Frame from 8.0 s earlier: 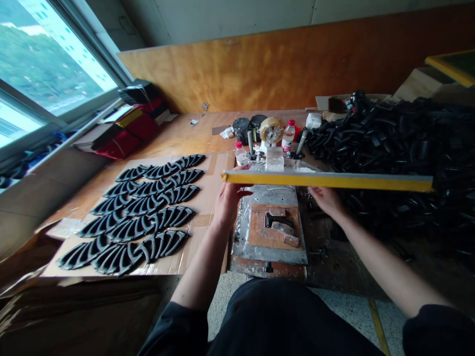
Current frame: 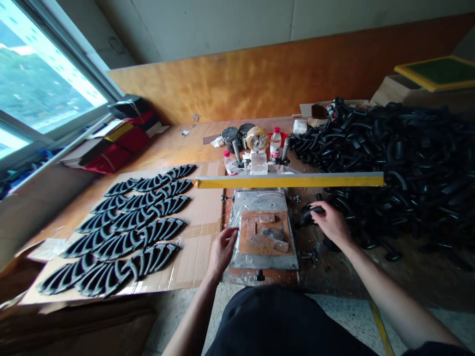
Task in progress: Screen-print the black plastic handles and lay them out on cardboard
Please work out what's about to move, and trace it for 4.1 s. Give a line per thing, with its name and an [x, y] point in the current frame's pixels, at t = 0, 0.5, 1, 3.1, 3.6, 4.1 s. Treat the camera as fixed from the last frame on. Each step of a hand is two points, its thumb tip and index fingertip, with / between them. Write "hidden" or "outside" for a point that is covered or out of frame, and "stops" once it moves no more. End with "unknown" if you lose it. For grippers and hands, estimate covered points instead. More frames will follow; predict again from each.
aluminium screen-printing frame with yellow edge: [281, 179] [280, 179] [273, 230] [280, 179] [280, 179] [277, 227]
black plastic handle: [313, 213] [256, 230] hidden [216, 230] [197, 248] [197, 248]
left hand: [238, 231]/[240, 231] [215, 184]/[225, 184] [234, 231]/[236, 223] [221, 235]/[224, 244] [215, 217]/[214, 218] [229, 223]/[236, 221]
right hand: [310, 214]/[309, 208] [263, 232]/[257, 224] [296, 196]/[295, 190] [291, 220]/[294, 220] [279, 230]/[265, 224] [301, 203]/[296, 200]

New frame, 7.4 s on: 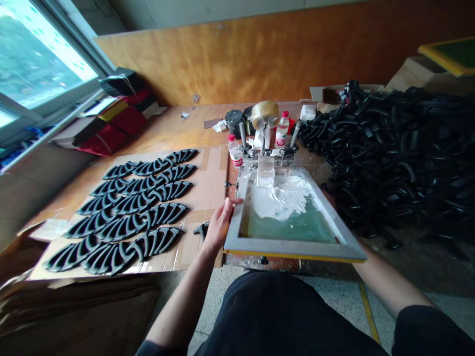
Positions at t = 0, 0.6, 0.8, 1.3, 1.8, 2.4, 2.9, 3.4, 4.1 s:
aluminium screen-printing frame with yellow edge: [287, 210] [277, 214] [277, 214] [279, 215] [306, 167] [313, 162] [313, 162] [285, 214] [278, 213]
small ink-covered squeegee block: [266, 172] [274, 225] [276, 213] [266, 185] [268, 147] [268, 147] [268, 147] [268, 147] [274, 222]
black plastic handle: hidden hidden hidden hidden [268, 211] [233, 224] [194, 238] stops
black plastic handle: hidden hidden hidden hidden hidden [315, 198] [271, 214] hidden hidden
left hand: [231, 200]/[242, 200] [246, 222]/[243, 215] [246, 221]/[243, 215] [243, 216]/[241, 207] [222, 171]/[239, 170] unknown

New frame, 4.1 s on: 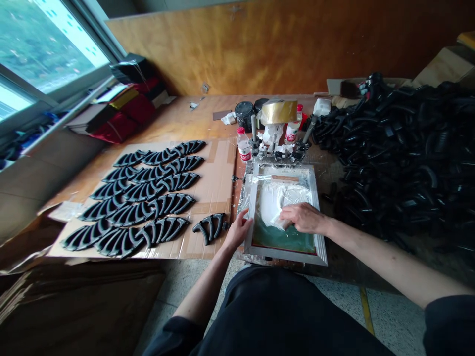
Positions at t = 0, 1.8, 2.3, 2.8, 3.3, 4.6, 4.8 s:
aluminium screen-printing frame with yellow edge: [284, 211] [326, 159] [326, 159] [292, 213] [284, 211] [326, 161] [307, 160]
small ink-covered squeegee block: [282, 221] [280, 142] [280, 142] [280, 142] [275, 207] [280, 144] [280, 144]
black plastic handle: hidden [185, 243] [197, 236] stops
black plastic handle: hidden [328, 197] [273, 211] hidden hidden [276, 209] [251, 225]
left hand: [251, 219]/[249, 211] [193, 236]/[201, 247] [221, 196]/[222, 201] [242, 203]/[249, 201] [251, 217]/[249, 209] [244, 177]/[253, 174] [260, 221]/[269, 228]
right hand: [290, 218]/[282, 222] [332, 196]/[327, 194] [279, 213]/[269, 210] [321, 190]/[315, 186] [283, 208]/[277, 211] [283, 210]/[287, 211] [263, 226]/[264, 226]

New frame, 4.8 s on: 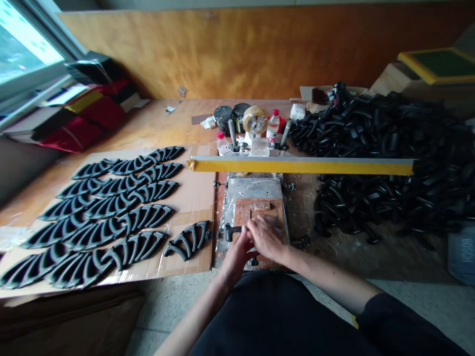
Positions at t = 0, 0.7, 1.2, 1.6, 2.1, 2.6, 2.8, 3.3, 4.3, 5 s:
aluminium screen-printing frame with yellow edge: [289, 164] [289, 164] [289, 164] [289, 164] [289, 164] [289, 164] [289, 164] [289, 164] [279, 208] [268, 214]
small ink-covered squeegee block: [260, 147] [260, 147] [260, 147] [260, 147] [260, 147] [260, 147] [260, 147] [260, 147] [260, 147] [265, 223]
black plastic handle: [203, 232] [203, 232] [203, 233] [194, 234] [176, 201] [197, 151] [205, 148] stops
black plastic handle: [195, 236] [195, 236] [195, 234] [186, 236] [170, 202] [191, 151] [199, 148] stops
black plastic handle: [187, 241] [187, 241] [185, 239] [171, 241] [150, 204] [182, 150] [192, 147] [191, 151] stops
black plastic handle: [177, 249] [177, 249] [173, 249] [153, 250] [126, 207] [171, 149] [183, 147] [185, 152] stops
black plastic handle: [235, 231] [168, 259] [169, 256] [159, 256] [142, 215] [171, 156] [180, 152] stops
black plastic handle: hidden [321, 198] [259, 214] [263, 213] [263, 213] [263, 213] [263, 213] [263, 213] hidden hidden
left hand: [244, 226]/[254, 232] [181, 248]/[182, 264] [207, 241]/[194, 238] [202, 244]/[192, 238] [185, 218]/[177, 209] [200, 161]/[196, 159] [205, 155]/[202, 155] [208, 174]/[205, 168] [218, 189]/[231, 194] [236, 220]/[233, 212]
right hand: [248, 230]/[249, 230] [322, 199]/[321, 196] [268, 217]/[259, 215] [233, 231]/[226, 232] [188, 227]/[185, 218] [204, 226]/[201, 208] [200, 230]/[200, 209] [201, 226]/[198, 207] [307, 182]/[303, 182] [272, 217]/[267, 223]

